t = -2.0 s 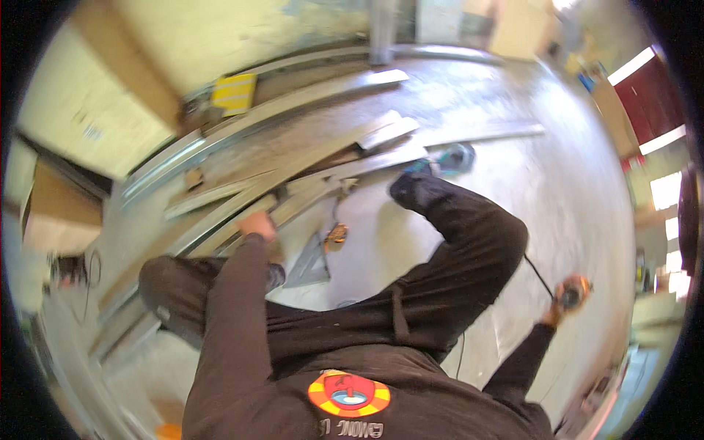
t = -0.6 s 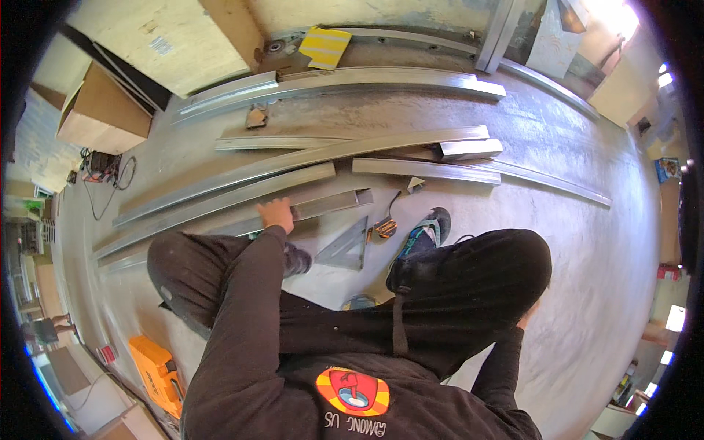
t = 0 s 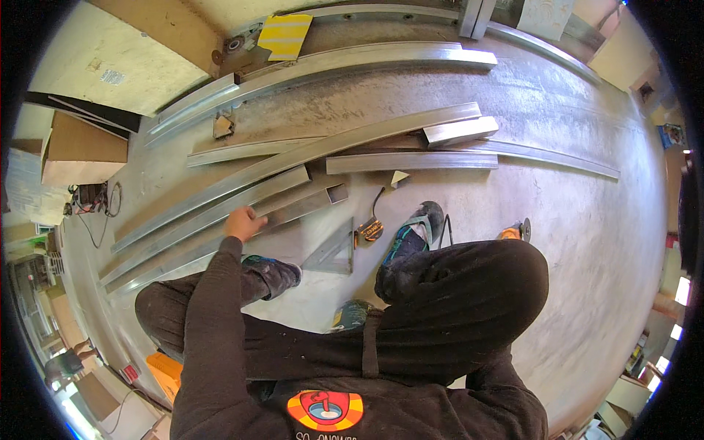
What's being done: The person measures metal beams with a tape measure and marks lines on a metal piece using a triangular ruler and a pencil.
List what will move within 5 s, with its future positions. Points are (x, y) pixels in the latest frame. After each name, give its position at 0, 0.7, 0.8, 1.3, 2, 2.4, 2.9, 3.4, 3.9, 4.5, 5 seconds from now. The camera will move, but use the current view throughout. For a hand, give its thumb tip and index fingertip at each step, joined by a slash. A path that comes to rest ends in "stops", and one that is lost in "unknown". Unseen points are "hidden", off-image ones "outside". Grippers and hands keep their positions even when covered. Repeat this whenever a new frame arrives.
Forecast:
yellow and black tape measure: (370, 231) (370, 231) (370, 231) (370, 231) (370, 231) (370, 231) (370, 231) (370, 231) (370, 231) (374, 225) (245, 225)
metal beam with notched end: (225, 242) (195, 248) stops
clear safety glasses: hidden hidden hidden hidden (88, 373) (144, 321) (144, 345) (158, 341) (147, 339) (159, 361) (170, 380)
right hand: (533, 272)/(530, 265) (546, 246)/(546, 241) (554, 244)/(554, 237) unknown

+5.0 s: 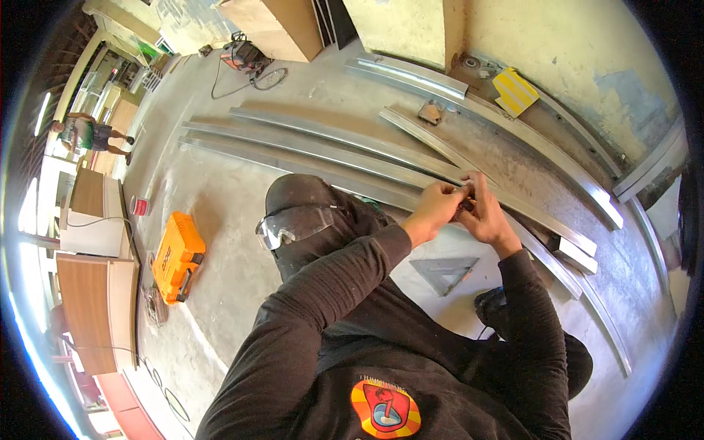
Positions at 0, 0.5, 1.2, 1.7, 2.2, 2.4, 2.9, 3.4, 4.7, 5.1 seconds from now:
yellow and black tape measure: (464, 198) (436, 213) (419, 200) (479, 198) (544, 213) (515, 203) (543, 226) (561, 234) (501, 224) (456, 202)
long metal beam: (391, 153) (433, 168) (405, 122) stops
left hand: (465, 189)/(463, 196) (420, 204)/(416, 204) (403, 189)/(406, 196) (408, 168)/(421, 176) (399, 155)/(411, 162) (415, 160)/(424, 160) (401, 156)/(405, 163) (342, 142)/(349, 147) (344, 154)/(346, 151) (340, 147)/(343, 147)
right hand: (461, 210)/(465, 177) (444, 187)/(439, 180) (428, 180)/(421, 162) (477, 201)/(473, 191) (538, 205)/(541, 205) (513, 199)/(518, 200) (544, 223)/(545, 224) (565, 233)/(564, 232) (507, 220)/(508, 223) (458, 199)/(460, 205)

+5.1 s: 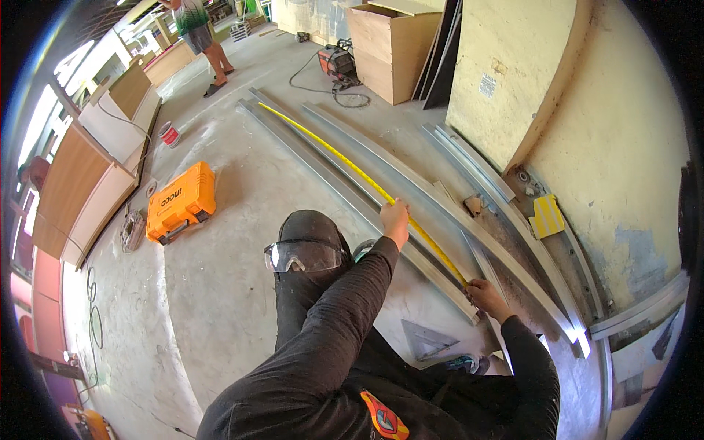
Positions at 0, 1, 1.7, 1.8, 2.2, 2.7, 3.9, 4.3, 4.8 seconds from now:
yellow and black tape measure: (471, 289) (468, 298) (467, 294) (468, 293) (466, 297) (465, 288) (415, 225) (385, 217) (374, 213)
left hand: (396, 198)/(397, 199) (389, 218)/(391, 218) (384, 200)/(385, 197) (386, 199)/(386, 196) (387, 202)/(387, 199) (395, 200)/(396, 201) (486, 282)/(486, 242) (474, 245)/(465, 211) (471, 240)/(461, 204)
right hand: (466, 288)/(465, 293) (461, 297)/(462, 301) (463, 293)/(464, 300) (465, 292)/(465, 299) (464, 295)/(464, 301) (462, 286)/(462, 293) (406, 220)/(407, 224) (378, 212)/(379, 216) (368, 208)/(369, 214)

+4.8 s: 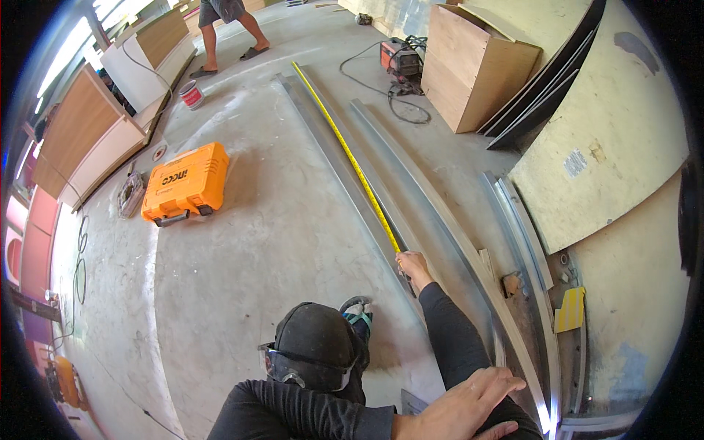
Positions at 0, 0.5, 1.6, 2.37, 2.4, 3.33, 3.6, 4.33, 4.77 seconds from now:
yellow and black tape measure: (403, 262) (404, 262) (488, 391) (488, 396) (487, 396) (472, 381) (467, 385) (485, 403) (463, 403)
left hand: (515, 428)/(526, 384) (513, 428)/(523, 385) outside/(459, 436) outside/(455, 426) outside/(456, 426) (414, 423)/(447, 399) (415, 411)/(439, 387) (430, 418)/(438, 408) (421, 418)/(427, 409)
right hand: (397, 253)/(396, 260) (398, 254)/(396, 260) (484, 384)/(486, 383) (482, 384)/(487, 385) (482, 385)/(487, 385) (480, 381)/(482, 383) (465, 379)/(466, 378) (480, 396)/(483, 392) (456, 397)/(457, 394)

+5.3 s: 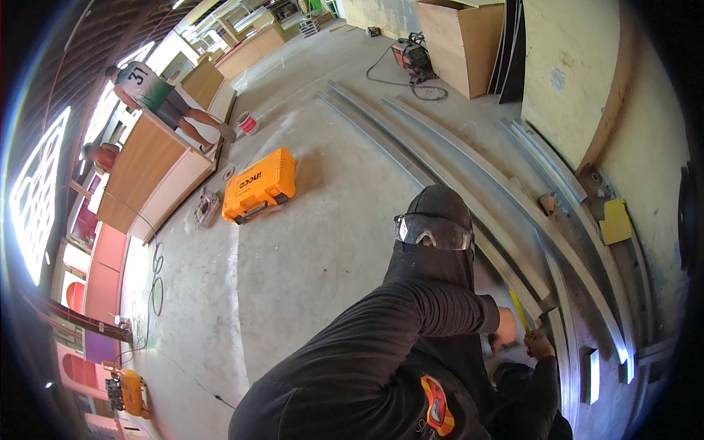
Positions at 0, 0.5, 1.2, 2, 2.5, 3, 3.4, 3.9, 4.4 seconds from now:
yellow and black tape measure: (530, 339) (521, 312) (529, 353) stops
rectangular metal beam: (435, 170) (435, 170) (435, 170) (435, 170) (435, 170) (438, 182) (435, 181) (457, 185) (475, 201)
left hand: (490, 352)/(495, 339) (478, 352)/(482, 343) (463, 350)/(461, 334) (470, 351)/(470, 339) (474, 348)/(474, 335) (466, 342)/(467, 330) (464, 338)/(466, 325) (525, 260)/(505, 242) (494, 207)/(494, 216)
right hand: (524, 339)/(525, 337) (522, 343)/(538, 329) (487, 355)/(487, 357) (489, 352)/(489, 349) (496, 342)/(495, 340) (526, 292)/(533, 281) (523, 287)/(530, 274) (542, 284)/(550, 274) (592, 360)/(598, 355)

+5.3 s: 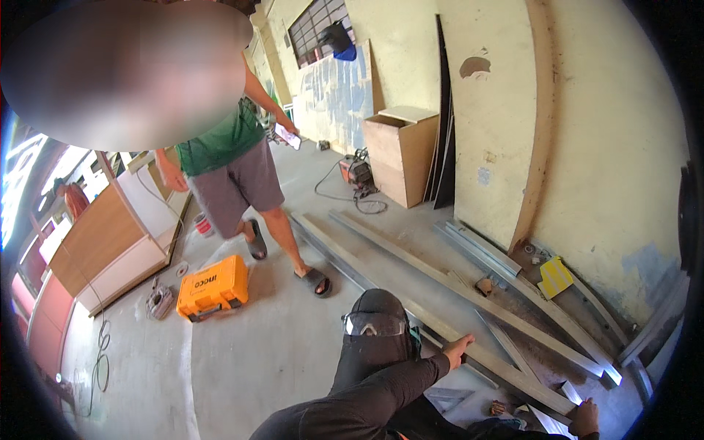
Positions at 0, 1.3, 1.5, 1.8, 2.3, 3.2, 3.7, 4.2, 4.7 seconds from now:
rectangular metal beam: (424, 316) (425, 315) (430, 309) (442, 318) (442, 294) (423, 281) (415, 293) (416, 300) (433, 325)
orange pencil: hidden hidden hidden hidden hidden (512, 276) (505, 293) (512, 302) (540, 300)
clear safety glasses: (374, 324) (374, 324) (374, 324) (374, 324) (374, 324) (415, 323) (420, 351) (407, 372) (424, 363)
left hand: (473, 335)/(475, 340) (451, 322)/(448, 325) (442, 309)/(438, 313) (432, 302)/(434, 306) (473, 309)/(460, 294) (398, 341)/(406, 303) (405, 358)/(415, 337) (406, 389)/(404, 359) (445, 341)/(443, 284)
right hand: (577, 417)/(573, 413) (578, 389)/(584, 374) (581, 382)/(590, 358) (581, 383)/(590, 357) (568, 363)/(579, 335) (503, 319)/(509, 286) (492, 335)/(506, 306) (495, 347)/(513, 313) (547, 296)/(537, 309)

